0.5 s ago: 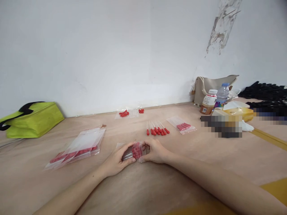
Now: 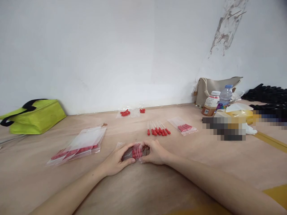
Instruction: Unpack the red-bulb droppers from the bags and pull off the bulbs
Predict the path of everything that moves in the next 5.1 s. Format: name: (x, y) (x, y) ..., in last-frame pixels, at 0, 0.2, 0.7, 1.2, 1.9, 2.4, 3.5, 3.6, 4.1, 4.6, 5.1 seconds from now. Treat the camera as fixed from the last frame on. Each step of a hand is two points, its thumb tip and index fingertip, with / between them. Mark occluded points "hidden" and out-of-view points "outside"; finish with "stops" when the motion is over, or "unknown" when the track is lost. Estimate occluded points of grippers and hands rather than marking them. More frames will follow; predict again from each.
bunch of red-bulb droppers: (135, 154) (135, 153) (139, 152) (147, 147) (152, 142) (147, 131) stops
bunch of red-bulb droppers: hidden hidden hidden (134, 149) (132, 149) (132, 150) (132, 150) (133, 150) (135, 152) (140, 154) (153, 140)
left hand: (134, 159)/(137, 144) (133, 159)/(136, 144) (132, 158)/(136, 145) (132, 158)/(137, 146) (133, 159)/(137, 146) (140, 131)/(139, 134) (136, 137)/(138, 136) (131, 145)/(135, 142) (130, 155)/(136, 143) (130, 157)/(136, 146) (131, 160)/(137, 149)
right hand: (140, 161)/(140, 153) (140, 160)/(140, 153) (143, 158)/(141, 150) (153, 152)/(153, 143) (157, 138)/(156, 137) (147, 128)/(144, 127) (148, 149)/(146, 150) (146, 150)/(143, 151) (143, 157)/(138, 150) (145, 158)/(143, 154) (159, 134)/(155, 132)

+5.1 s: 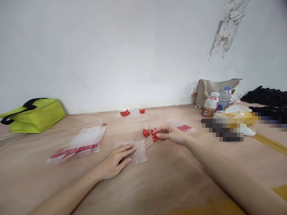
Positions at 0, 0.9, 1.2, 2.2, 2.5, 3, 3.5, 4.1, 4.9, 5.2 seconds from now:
clear zip bag: (182, 126) (182, 126) (182, 126) (185, 116) (149, 145) (138, 152) (136, 155) (139, 153) (135, 156) (135, 159)
bunch of red-bulb droppers: (152, 140) (148, 130) (148, 129) hidden hidden hidden hidden hidden hidden hidden
bunch of red-bulb droppers: hidden hidden hidden hidden (152, 152) (139, 156) (139, 157) (140, 154) (138, 158) (138, 160)
left hand: (130, 159)/(137, 149) (133, 156)/(139, 148) (124, 146)/(122, 142) unknown
right hand: (158, 134)/(154, 132) (148, 132)/(146, 132) (157, 126)/(156, 125) (185, 119)/(188, 120) (158, 142)/(159, 138) (147, 150)/(147, 141) (144, 149)/(152, 140) (148, 145)/(149, 144) (148, 145)/(150, 148) (147, 148)/(149, 151)

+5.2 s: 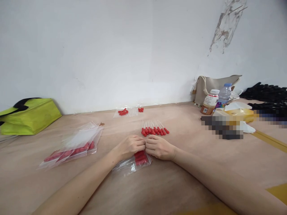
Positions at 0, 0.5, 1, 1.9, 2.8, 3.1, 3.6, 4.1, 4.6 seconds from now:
clear zip bag: (133, 161) (133, 162) (134, 162) (135, 156) (137, 154) (136, 153) stops
bunch of red-bulb droppers: (137, 161) (137, 161) (139, 161) (138, 158) (141, 157) (141, 156) (151, 145) (166, 119) (161, 127)
left hand: (145, 147)/(143, 150) (143, 144)/(143, 147) (140, 147)/(144, 142) (132, 161)/(137, 149) (132, 160)/(137, 151) (132, 158)/(137, 151) (130, 157)/(134, 150) stops
right hand: (145, 149)/(148, 152) (148, 149)/(148, 152) (150, 152)/(148, 155) (147, 165)/(144, 154) (148, 157)/(146, 151) (147, 160)/(145, 153) (158, 147)/(157, 141) (170, 121)/(170, 120) (165, 129)/(161, 127)

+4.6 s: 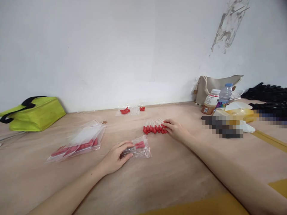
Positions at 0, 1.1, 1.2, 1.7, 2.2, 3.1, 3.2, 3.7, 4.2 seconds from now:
clear zip bag: (136, 148) (136, 149) (136, 149) (137, 148) (137, 153) (136, 150) (137, 150) (134, 151) (131, 154)
bunch of red-bulb droppers: (136, 146) (136, 146) (137, 146) (137, 146) (139, 148) (167, 116) (167, 116) (161, 125) (164, 127)
left hand: (131, 153)/(135, 147) (131, 153)/(135, 145) (131, 153)/(136, 145) (131, 154)/(135, 145) (133, 161)/(138, 146) (132, 157)/(135, 151) (135, 156)/(139, 149) (132, 147)/(135, 143) (127, 148)/(126, 142)
right hand: (166, 127)/(162, 126) (169, 122)/(168, 127) (169, 123)/(168, 127) (169, 122)/(168, 124) unknown

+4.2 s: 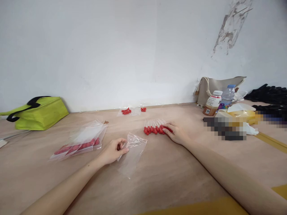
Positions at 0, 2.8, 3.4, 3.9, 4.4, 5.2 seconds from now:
bunch of red-bulb droppers: (165, 128) (175, 129) stops
stack of empty zip bags: (88, 133) (88, 133) (116, 133) (116, 135) stops
zip bag of red-bulb droppers: hidden hidden hidden (78, 143) (136, 142) (146, 158)
zip bag of red-bulb droppers: hidden hidden hidden hidden (129, 137) (119, 134)
right hand: (165, 129)/(162, 126) (169, 126)/(170, 128) (172, 122)/(175, 126) (175, 116)/(175, 120) (145, 139)/(144, 136) (151, 150)/(150, 149)

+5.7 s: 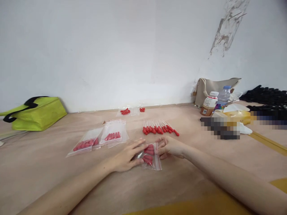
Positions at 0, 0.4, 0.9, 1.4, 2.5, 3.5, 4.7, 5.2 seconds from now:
zip bag of red-bulb droppers: (145, 157) (139, 160) (136, 162) (136, 161) (138, 160) (139, 153) stops
left hand: (142, 158)/(148, 145) (142, 151)/(147, 149) (149, 151)/(151, 150) (147, 148)/(147, 152) (150, 151)/(146, 155) (136, 157)/(139, 144) (138, 154)/(139, 145) (138, 153)/(139, 145)
right hand: (155, 154)/(155, 143) (146, 154)/(154, 142) (146, 153)/(153, 143) (149, 151)/(152, 144) (153, 153)/(154, 157) (148, 159)/(147, 135) (148, 159)/(147, 146) (148, 159)/(146, 142)

